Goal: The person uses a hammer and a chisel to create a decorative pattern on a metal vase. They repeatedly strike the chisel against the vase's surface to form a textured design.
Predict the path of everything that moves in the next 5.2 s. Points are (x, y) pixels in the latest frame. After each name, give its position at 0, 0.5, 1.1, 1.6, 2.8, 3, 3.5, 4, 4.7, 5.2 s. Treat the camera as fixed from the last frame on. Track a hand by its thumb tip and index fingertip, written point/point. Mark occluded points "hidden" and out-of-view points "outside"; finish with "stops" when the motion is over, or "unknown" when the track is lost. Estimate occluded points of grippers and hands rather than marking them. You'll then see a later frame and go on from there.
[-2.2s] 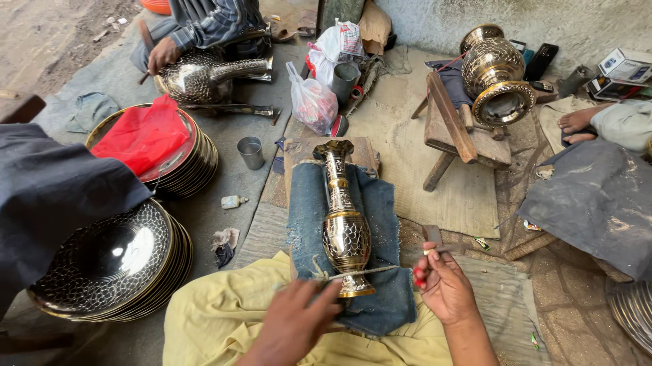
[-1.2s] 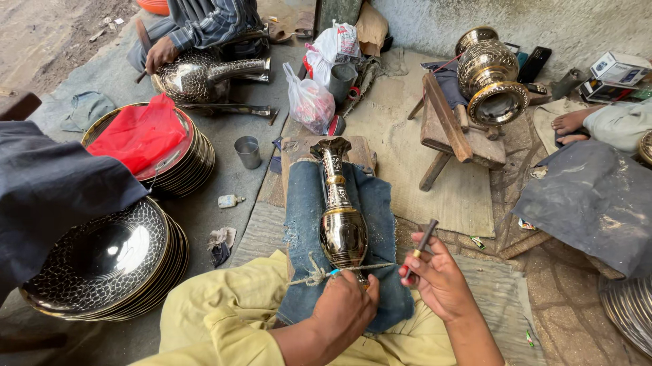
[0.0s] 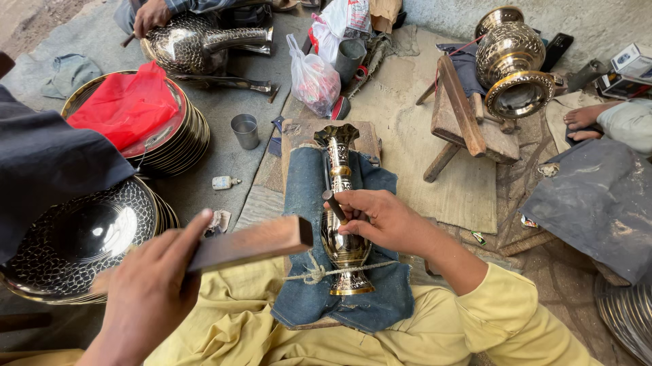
small metal chisel: (337, 210) (383, 213) (398, 231) (353, 213) (322, 227) (326, 214) (368, 198) (388, 205) (397, 214) (381, 203)
flat wooden mallet stick: (209, 254) (298, 169) (347, 164) (254, 217) (232, 265) (229, 241) (279, 165) (277, 146) (336, 138) (283, 153)
left hand: (199, 275)/(206, 209) (300, 174)/(345, 132) (369, 195)/(403, 155) (239, 239)/(265, 174) (225, 274)/(216, 236) (224, 258)/(219, 208) (264, 191)/(289, 137) (318, 148)/(325, 147) (362, 150)/(368, 145) (293, 153)/(315, 139)
right hand: (342, 228)/(327, 200) (360, 222)/(378, 211) (372, 231)/(391, 227) (351, 231)/(350, 213) (340, 235)/(318, 222) (338, 227)/(323, 205) (353, 216)/(360, 198) (365, 216)/(382, 200) (369, 216)/(392, 212) (358, 216)/(374, 206)

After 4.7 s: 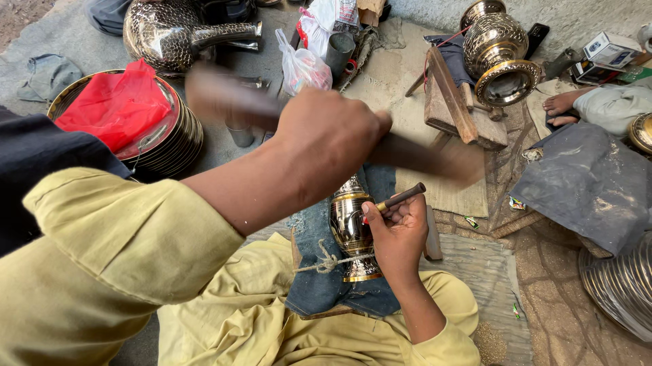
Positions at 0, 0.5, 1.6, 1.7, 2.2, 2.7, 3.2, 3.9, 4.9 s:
small metal chisel: (393, 201) (377, 192) (335, 192) (328, 190) (348, 181) (373, 188) (352, 190) (321, 233) (333, 203)
flat wooden mallet stick: (334, 129) (284, 145) (232, 218) (237, 207) (247, 254) (235, 158) (263, 178) (239, 266) (224, 215)
left hand: (360, 140)/(365, 135) (293, 146)/(314, 131) (231, 230)/(250, 169) (243, 238)/(234, 172) (253, 281)/(237, 226) (281, 159)/(296, 144) (257, 200)/(274, 133) (237, 279)/(230, 239) (237, 238)/(214, 188)
right hand: (366, 205)/(389, 200) (356, 205)/(371, 195) (335, 211)/(331, 188) (334, 213)/(325, 192) (340, 208)/(335, 180) (353, 204)/(367, 186) (342, 211)/(344, 193) (336, 233)/(316, 226) (335, 218)/(328, 196)

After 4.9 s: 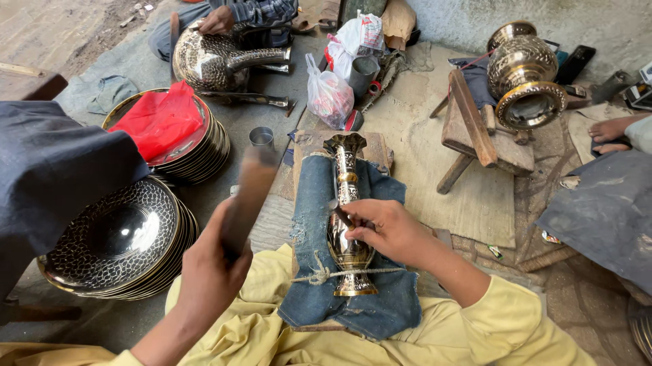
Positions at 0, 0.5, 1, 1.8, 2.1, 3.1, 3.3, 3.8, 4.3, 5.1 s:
small metal chisel: (345, 219) (395, 210) (411, 228) (400, 223) (407, 235) (404, 239) (399, 226) (387, 215) (364, 208) (323, 219)
flat wooden mallet stick: (238, 222) (277, 163) (375, 171) (325, 161) (370, 176) (345, 172) (305, 161) (295, 149) (252, 193) (252, 254)
left hand: (248, 245)/(231, 196) (311, 168)/(325, 157) (399, 180)/(414, 165) (350, 171)/(366, 156) (378, 194)/(397, 167) (379, 209)/(403, 172) (345, 184)/(362, 154) (280, 164)/(311, 112) (260, 200)/(291, 160) (254, 272)/(239, 237)
right hand: (346, 234)/(341, 211) (373, 222)/(388, 208) (383, 228)/(404, 227) (375, 232)/(394, 221) (380, 235)/(402, 231) (379, 237)/(398, 234) (373, 229)/(392, 227) (366, 228)/(383, 209) (353, 226)/(357, 208) (336, 239)/(322, 218)

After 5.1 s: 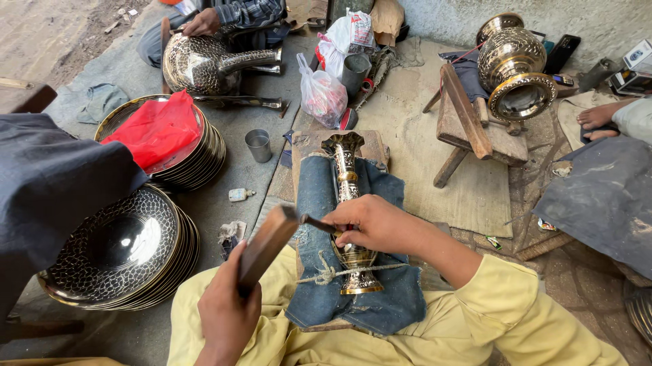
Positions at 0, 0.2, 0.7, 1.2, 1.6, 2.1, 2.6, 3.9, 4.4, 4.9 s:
small metal chisel: (322, 226) (321, 225) (337, 217) (338, 226) (359, 199) (394, 206) (407, 216) (390, 201) (341, 189) (328, 192)
flat wooden mallet stick: (253, 265) (257, 268) (253, 283) (241, 253) (266, 184) (309, 141) (385, 166) (320, 146) (272, 259) (236, 229)
left hand: (255, 284)/(238, 250) (259, 289)/(245, 251) (251, 294)/(256, 243) (242, 262)/(236, 221) (261, 210)/(273, 157) (361, 162)/(368, 154) (403, 188)/(406, 178) (336, 150)/(347, 139) (268, 291)/(264, 239) (237, 243)/(244, 194)
right hand: (337, 245)/(321, 225) (336, 243)/(319, 223) (346, 234)/(327, 215) (348, 234)/(331, 219) (353, 222)/(352, 202) (372, 215)/(388, 205) (381, 217)/(397, 214) (369, 214)/(382, 205) (345, 216)/(333, 192) (340, 219)/(330, 197)

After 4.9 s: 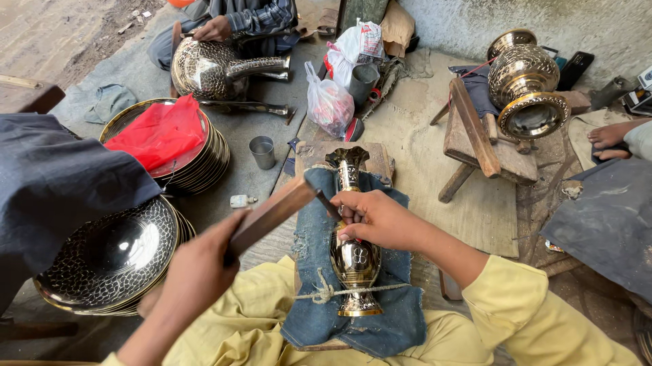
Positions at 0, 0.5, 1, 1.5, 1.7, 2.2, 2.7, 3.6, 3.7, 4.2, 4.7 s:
small metal chisel: (330, 208) (354, 210) (333, 216) (323, 231) (333, 210) (329, 221) (358, 209) (394, 218) (383, 213) (358, 215) (395, 221)
flat wooden mallet stick: (234, 242) (262, 175) (235, 219) (245, 286) (249, 293) (233, 246) (273, 175) (281, 208) (242, 251) (253, 204) (297, 150)
left hand: (235, 257)/(244, 207) (252, 198)/(275, 152) (249, 248)/(225, 196) (246, 300)/(237, 257) (251, 305)/(258, 252) (231, 260)/(234, 213) (263, 201)/(280, 154) (281, 217)/(302, 198) (257, 251)/(277, 232) (243, 230)/(254, 179) (338, 167)/(343, 165)
right hand: (341, 237)/(332, 213) (345, 228)/(349, 209) (340, 241)/(332, 220) (337, 249)/(326, 232) (342, 238)/(327, 213) (342, 245)/(327, 228) (353, 233)/(354, 211) (373, 236)/(384, 210) (368, 236)/(373, 205) (355, 241)/(349, 215) (370, 235)/(386, 220)

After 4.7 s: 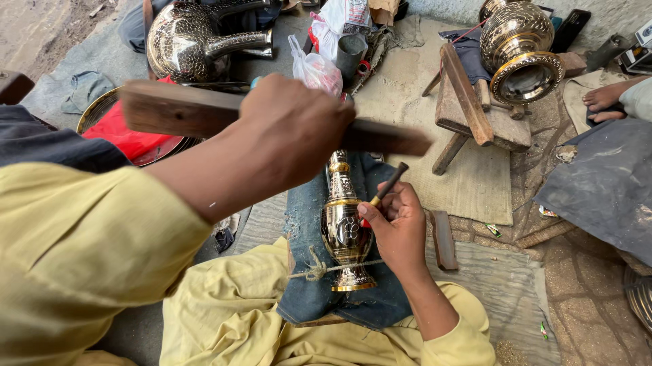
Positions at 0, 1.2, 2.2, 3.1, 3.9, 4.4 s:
small metal chisel: (386, 189) (346, 190) (360, 190) hidden (359, 188) (341, 213)
flat wooden mallet stick: (277, 120) (250, 178) (239, 171) (363, 99) (234, 183) (252, 234)
left hand: (322, 135)/(327, 133) (241, 200)/(254, 144) (245, 176)/(274, 146) (414, 172)/(408, 165) (255, 177)/(284, 142) (247, 250)/(248, 205)
right hand: (361, 205)/(377, 189) (344, 213)/(339, 192) (350, 215)/(351, 192) (368, 213)/(389, 194) (347, 211)/(351, 194) (343, 226)/(339, 214)

